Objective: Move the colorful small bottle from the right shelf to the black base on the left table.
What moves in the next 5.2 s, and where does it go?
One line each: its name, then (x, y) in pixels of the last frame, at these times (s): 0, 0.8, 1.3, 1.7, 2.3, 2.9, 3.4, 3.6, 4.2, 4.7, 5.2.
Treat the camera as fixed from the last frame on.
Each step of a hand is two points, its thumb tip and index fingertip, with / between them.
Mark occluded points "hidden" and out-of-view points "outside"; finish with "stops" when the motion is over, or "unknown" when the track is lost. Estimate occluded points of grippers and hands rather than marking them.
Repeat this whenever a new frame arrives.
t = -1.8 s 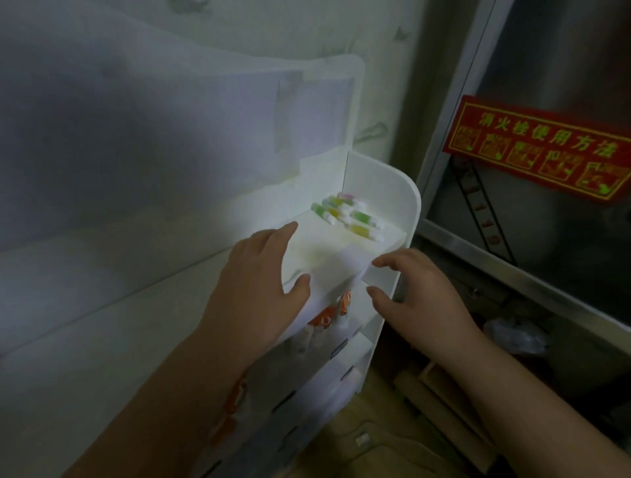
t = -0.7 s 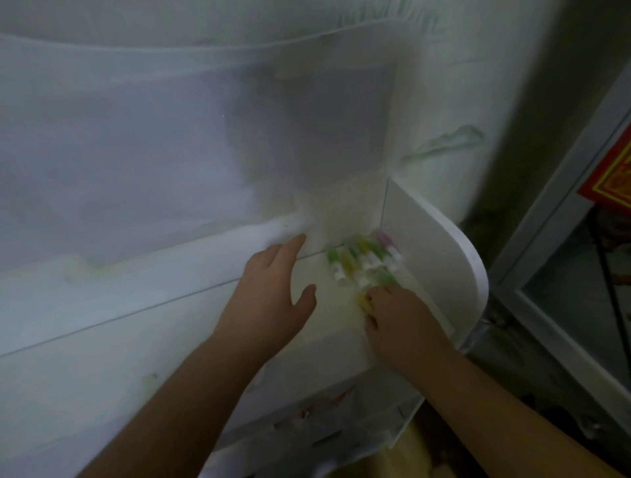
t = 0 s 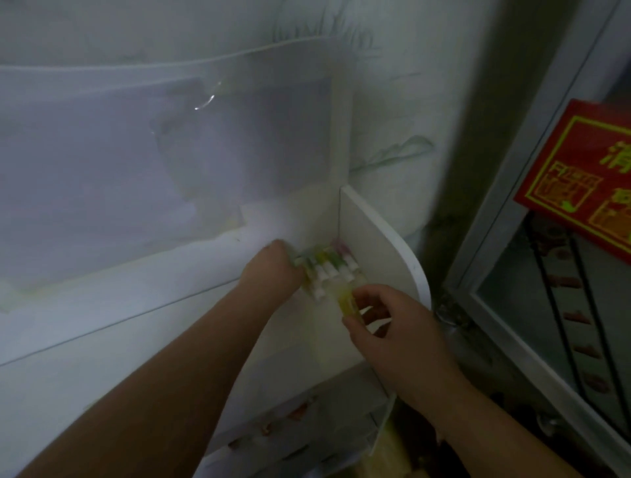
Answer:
yellow small bottle: (347, 302) (261, 306) outside hidden hidden hidden hidden hidden outside outside outside
green small bottle: (305, 273) (200, 310) outside hidden hidden hidden hidden outside outside outside outside
left hand: (304, 265)/(292, 259) (208, 321)/(200, 285) outside unknown
right hand: (344, 316)/(346, 301) (263, 325)/(263, 284) outside unknown

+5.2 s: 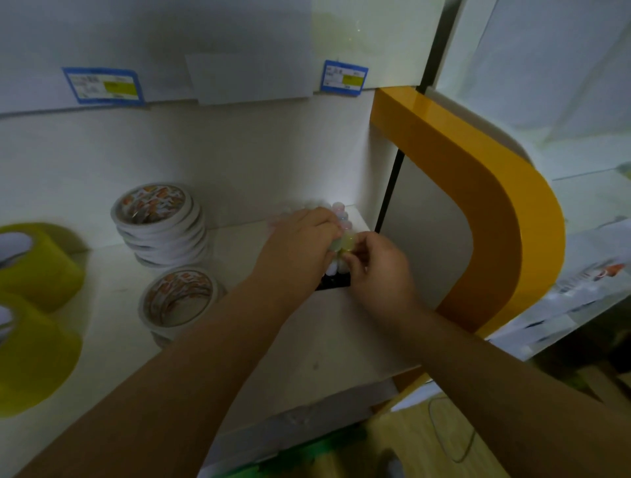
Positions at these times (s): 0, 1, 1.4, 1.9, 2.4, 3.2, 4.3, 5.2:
left hand: (329, 256)/(334, 244) (309, 283)/(307, 233) (431, 308)/(418, 224) outside outside outside outside outside/(627, 172)
right hand: (348, 254)/(347, 251) (360, 286)/(377, 244) (535, 346)/(529, 294) outside outside outside outside outside

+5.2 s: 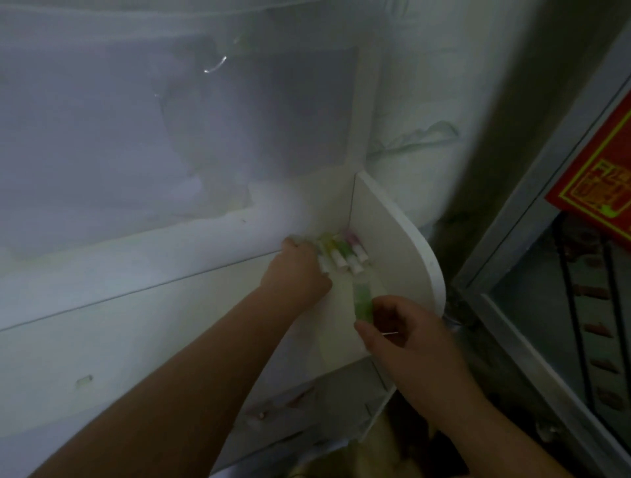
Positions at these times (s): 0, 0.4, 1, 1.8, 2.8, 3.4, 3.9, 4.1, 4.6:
green small bottle: (363, 301) (332, 291) (114, 390) hidden hidden hidden hidden outside outside
yellow small bottle: (317, 258) (282, 270) outside hidden hidden outside outside outside outside
left hand: (324, 277)/(308, 253) (292, 279)/(289, 249) (32, 395)/(12, 365) unknown
right hand: (356, 321)/(359, 313) (326, 305)/(327, 299) (137, 378)/(129, 397) unknown

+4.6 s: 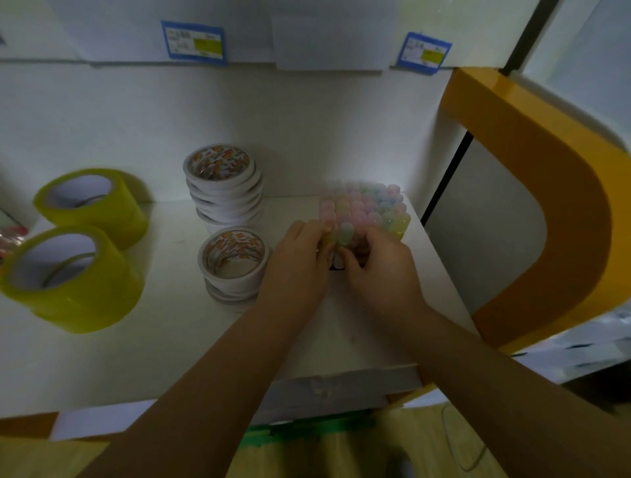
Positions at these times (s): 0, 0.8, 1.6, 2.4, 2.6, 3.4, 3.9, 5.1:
left hand: (329, 241)/(329, 238) (331, 252)/(310, 205) outside outside outside outside outside outside
right hand: (343, 248)/(347, 245) (355, 258)/(357, 250) outside outside outside outside outside outside

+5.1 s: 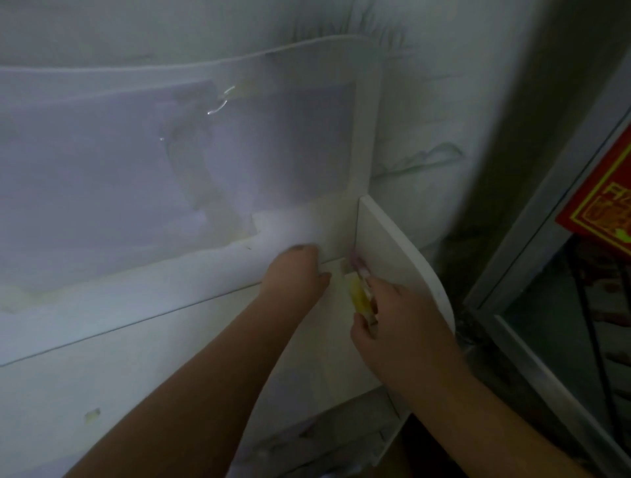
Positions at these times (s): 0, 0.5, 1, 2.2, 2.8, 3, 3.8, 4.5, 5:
yellow small bottle: (360, 297) (331, 310) (107, 389) hidden hidden hidden outside outside outside
blue small bottle: hidden (273, 285) (30, 406) hidden hidden outside outside outside outside
left hand: (328, 272)/(314, 269) (279, 291)/(266, 269) (32, 407)/(20, 372) unknown
right hand: (352, 307)/(361, 251) (322, 321)/(324, 285) (96, 400)/(93, 393) unknown

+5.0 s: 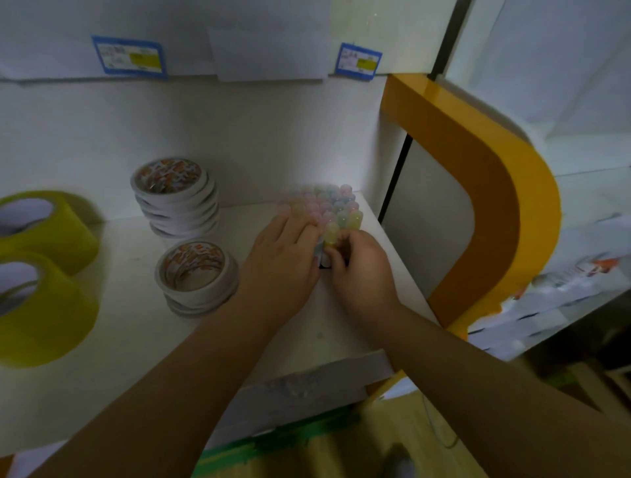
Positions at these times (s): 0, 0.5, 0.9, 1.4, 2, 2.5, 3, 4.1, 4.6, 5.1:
yellow small bottle: (331, 238) (351, 236) hidden hidden hidden hidden hidden hidden hidden hidden
left hand: (312, 254)/(312, 237) (354, 232)/(353, 184) outside outside outside outside outside outside outside outside
right hand: (332, 248)/(335, 255) (404, 279)/(405, 243) outside outside outside outside outside outside outside outside

